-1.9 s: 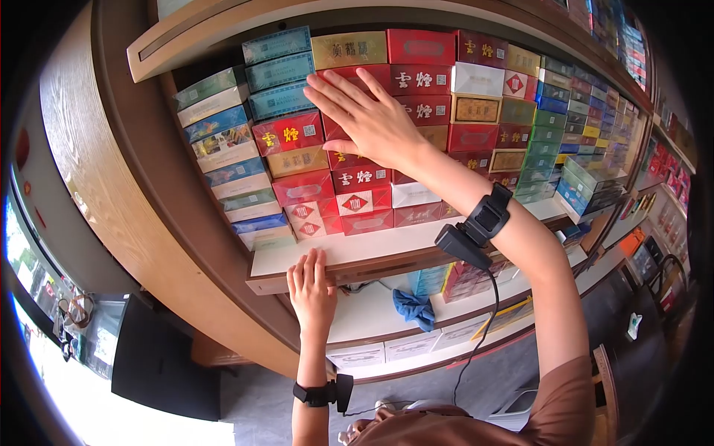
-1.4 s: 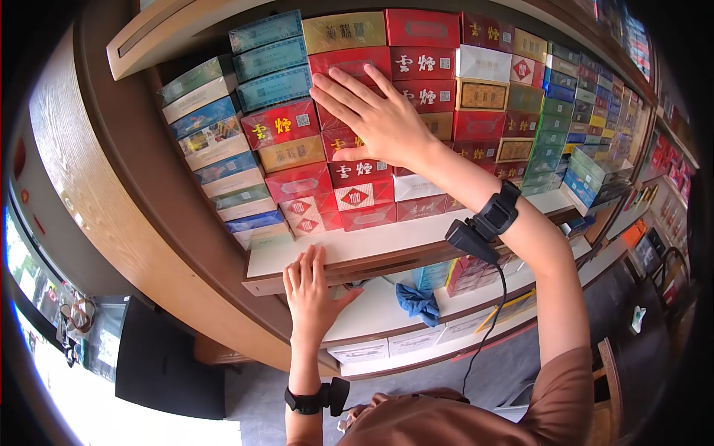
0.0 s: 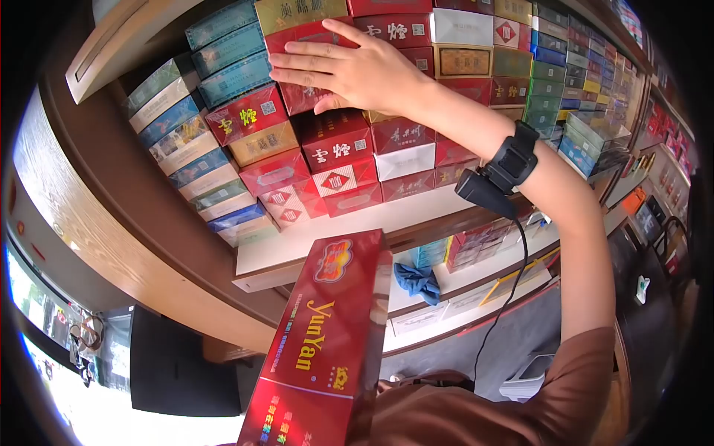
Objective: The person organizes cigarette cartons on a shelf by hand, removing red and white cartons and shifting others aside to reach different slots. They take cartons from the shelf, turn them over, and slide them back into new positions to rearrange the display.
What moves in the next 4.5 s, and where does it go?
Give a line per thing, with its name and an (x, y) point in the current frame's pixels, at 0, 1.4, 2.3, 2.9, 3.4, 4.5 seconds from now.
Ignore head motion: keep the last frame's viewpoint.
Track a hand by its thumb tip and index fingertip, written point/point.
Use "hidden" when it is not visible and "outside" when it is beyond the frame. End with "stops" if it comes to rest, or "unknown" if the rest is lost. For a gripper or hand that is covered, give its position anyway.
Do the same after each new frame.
dark red YunYan carton: (324, 340) (513, 187) (517, 179) stops
white Huangshan carton with pine tree picture: hidden hidden hidden hidden (521, 246) (536, 245)
stack of three gold, red and maroon cartons: (309, 54) (322, 86) stops
left hand: outside (360, 369)/(335, 360) (361, 335)/(334, 317) (374, 331)/(347, 312) (375, 338)/(349, 317) (368, 352)/(353, 334)
right hand: (319, 110)/(273, 78) (545, 200)/(564, 174) (516, 234)/(506, 236) (521, 226)/(514, 229) (534, 242)/(526, 246) (562, 226)/(565, 234)

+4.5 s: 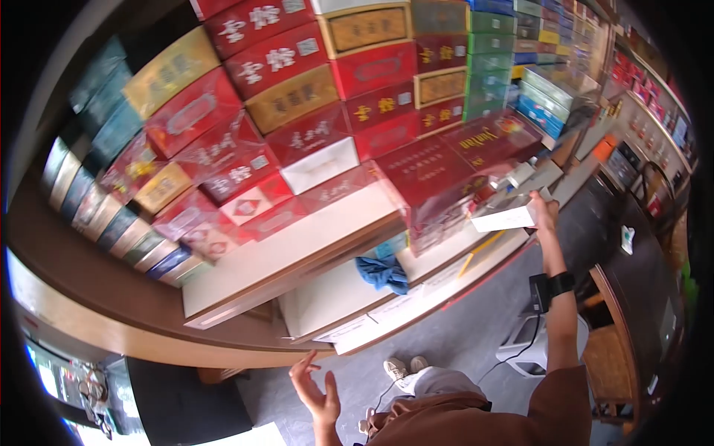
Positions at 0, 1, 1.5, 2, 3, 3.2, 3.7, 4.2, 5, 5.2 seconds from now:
white Huangshan carton with pine tree picture: (504, 216) (324, 310) (282, 390) (253, 355) (237, 241) (223, 250) (209, 280) (225, 150) (218, 146) (218, 146)
stack of three gold, red and maroon cartons: (195, 111) (195, 111) (189, 116) (172, 55) (163, 59) (162, 59) (159, 86) (148, 88) (171, 71) (171, 71)
left hand: (329, 372)/(308, 359) outside/(306, 382) outside/(257, 397) (229, 432)/(222, 335) (158, 224)/(207, 197) (113, 310)/(166, 236) (236, 347)/(121, 345) (207, 143)/(154, 132) (315, 288)/(262, 261) (296, 288)/(263, 258)
right hand: (531, 193)/(536, 200) (525, 379)/(498, 330) (227, 182)/(159, 145) (194, 111)/(132, 95) (184, 118)/(126, 98) (129, 56)/outside (129, 96)/(112, 28) (129, 128)/(112, 43) outside unknown

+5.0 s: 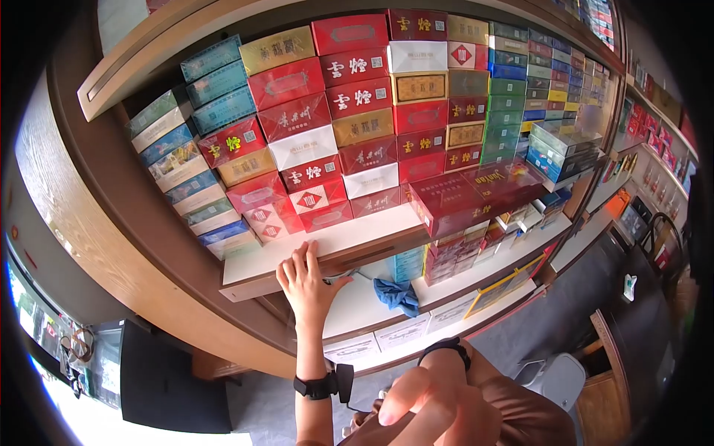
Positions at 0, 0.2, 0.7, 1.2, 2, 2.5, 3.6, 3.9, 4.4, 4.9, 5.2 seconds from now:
dark red YunYan carton: (477, 193) (477, 193) (477, 193) (477, 193) (477, 193) (507, 216) (525, 261) (524, 239) (513, 250) hidden hidden
left hand: (348, 277)/(311, 245) (331, 277)/(312, 244) (322, 275)/(313, 244) (320, 273)/(312, 245) (320, 269)/(313, 244) (318, 270)/(313, 244) (320, 265)/(314, 242) (320, 269)/(314, 243) stops
right hand: (381, 415)/(389, 437) outside outside (514, 390)/(507, 378) (508, 222)/(510, 222) (489, 222)/(507, 222) (534, 263)/(527, 269) (530, 234)/(523, 239) (549, 264)/(529, 258) (508, 228)/(509, 235) (466, 268)/(468, 263)

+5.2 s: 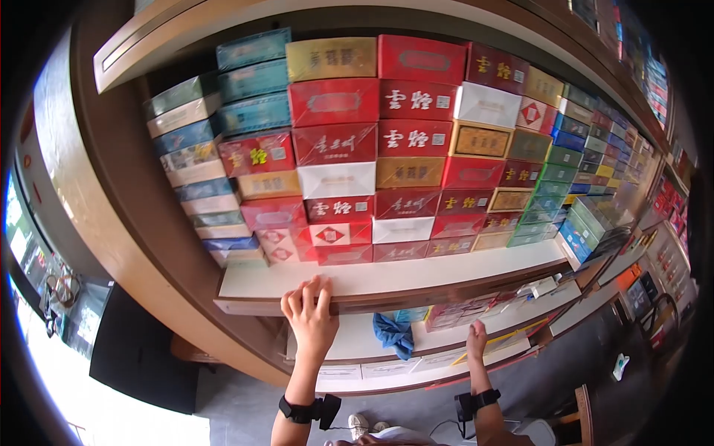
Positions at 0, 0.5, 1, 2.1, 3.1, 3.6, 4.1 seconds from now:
red and white Yuxi carton: (281, 236) (281, 236) (281, 236) (273, 268) (293, 343) (309, 387) (492, 277)
stack of red, gold and Yuxi cartons: (269, 185) (269, 185) (269, 185) (264, 150) (271, 192) (274, 213) (274, 213)
left hand: (323, 309)/(327, 282) (324, 309)/(325, 283) (325, 308)/(322, 282) (282, 297)/(267, 272) unknown
right hand: (470, 325)/(474, 319) (267, 246)/(246, 214) (268, 235)/(233, 205) (260, 207)/(223, 179) unknown

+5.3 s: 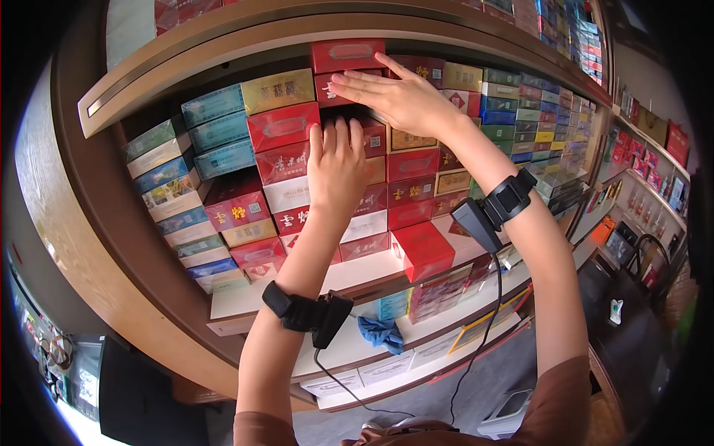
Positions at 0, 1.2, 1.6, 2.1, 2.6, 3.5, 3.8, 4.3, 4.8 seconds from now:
bright red Yunyan carton with gold emblem: (348, 89) (266, 395) (244, 391) (251, 388) (257, 394) (247, 359) (247, 352) (235, 320) (219, 316)
stack of red, gold and Yuxi cartons: (249, 233) (249, 233) (249, 233) (249, 233) (249, 233) (239, 181) (238, 178) (235, 209) (235, 209)
red carton with silver oval label: (348, 55) (339, 106) stops
left hand: (363, 160)/(352, 121) outside outside outside outside (279, 407)/(276, 415) (285, 402)/(287, 405) (304, 365)/(264, 342) (273, 337)/(250, 330)
right hand: (373, 99)/(332, 86) (314, 213)/(297, 202) (266, 241)/(238, 239) (259, 236)/(242, 230) (275, 275)/(253, 277) (258, 248)/(245, 251) (259, 246)/(245, 251) (206, 183)/(191, 169) (187, 109)/(207, 75)

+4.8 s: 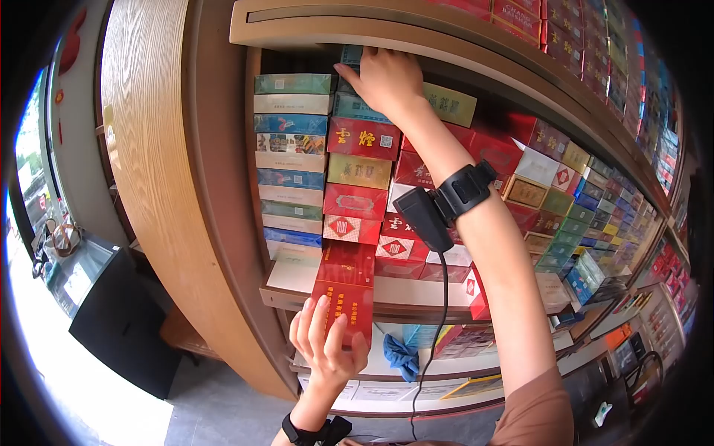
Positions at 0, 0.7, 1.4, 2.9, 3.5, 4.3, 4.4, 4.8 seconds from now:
red and white Yuxi carton: (541, 294) (541, 294) (541, 294) (533, 369) (558, 318) (544, 223) (510, 198) (512, 182)
bright red Yunyan carton with gold emblem: (344, 295) (359, 273) (367, 260) (386, 266) stops
red carton with silver oval label: (496, 154) (496, 154) (496, 154) (496, 154) (514, 131) (516, 118) (512, 123) (510, 123)
left hand: (356, 329)/(341, 316) (384, 254)/(353, 212) (348, 261)/(338, 217) (493, 428)/(517, 434) (481, 156)/(506, 126) (467, 121)/(506, 111) (465, 125)/(501, 115) (454, 120)/(477, 95)
right hand: (343, 74)/(372, 53) (342, 91)/(375, 44) (348, 123)/(365, 77) (527, 412)/(544, 406) (606, 370)/(623, 340) (566, 233)/(596, 204) (527, 209)/(552, 175) (486, 215)/(531, 179)

